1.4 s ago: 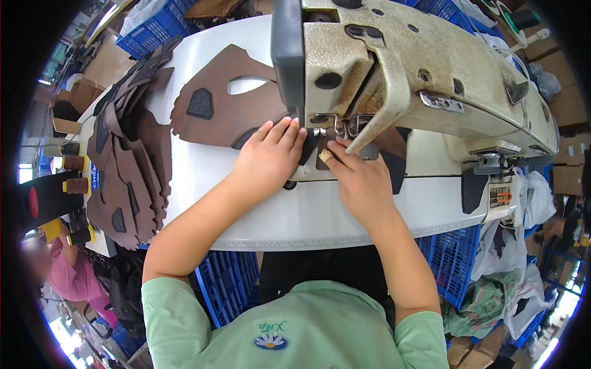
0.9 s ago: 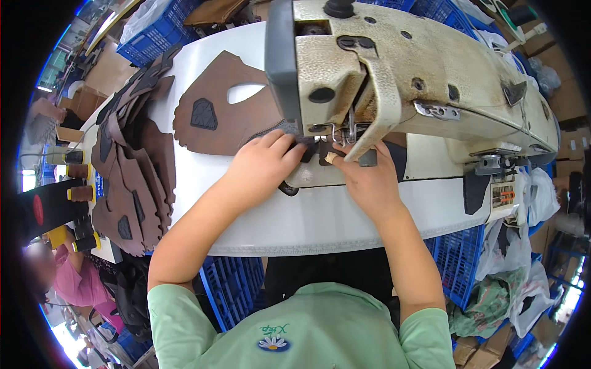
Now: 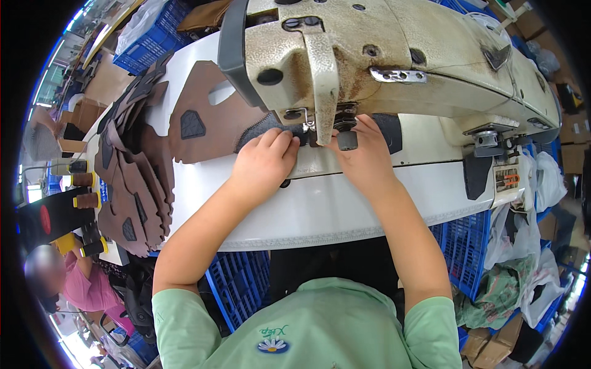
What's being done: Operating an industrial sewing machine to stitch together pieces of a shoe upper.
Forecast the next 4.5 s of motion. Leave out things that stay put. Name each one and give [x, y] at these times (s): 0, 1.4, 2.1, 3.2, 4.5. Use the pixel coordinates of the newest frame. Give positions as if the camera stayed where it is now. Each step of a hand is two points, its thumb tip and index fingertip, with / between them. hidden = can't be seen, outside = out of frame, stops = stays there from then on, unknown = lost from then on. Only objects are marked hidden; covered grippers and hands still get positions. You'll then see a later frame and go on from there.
brown shoe upper with black patches: [249, 118] [243, 112] stops
dark gray sewing machine handwheel: [549, 133] [549, 133] [549, 133] [549, 133] [547, 108]
left hand: [289, 155]/[294, 141] [296, 135]/[293, 132] [293, 134]/[296, 126] [295, 134]/[296, 128] [282, 132]/[292, 119]
right hand: [333, 140]/[332, 137] [340, 134]/[335, 130] [338, 132]/[331, 128] [330, 133]/[334, 131] [551, 101]/[550, 97]

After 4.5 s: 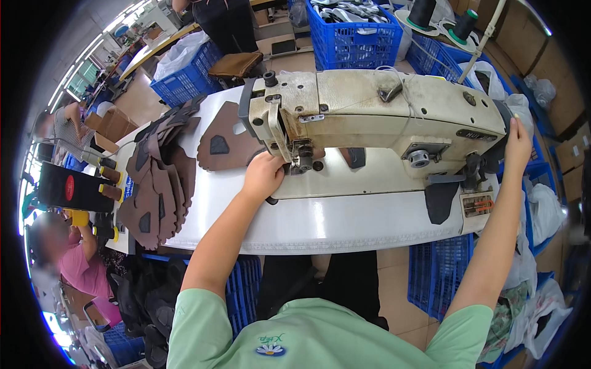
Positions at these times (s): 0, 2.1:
orange thread snips: [478, 206] [435, 226]
right hand: [510, 117]/[512, 115] [446, 209]/[439, 211]

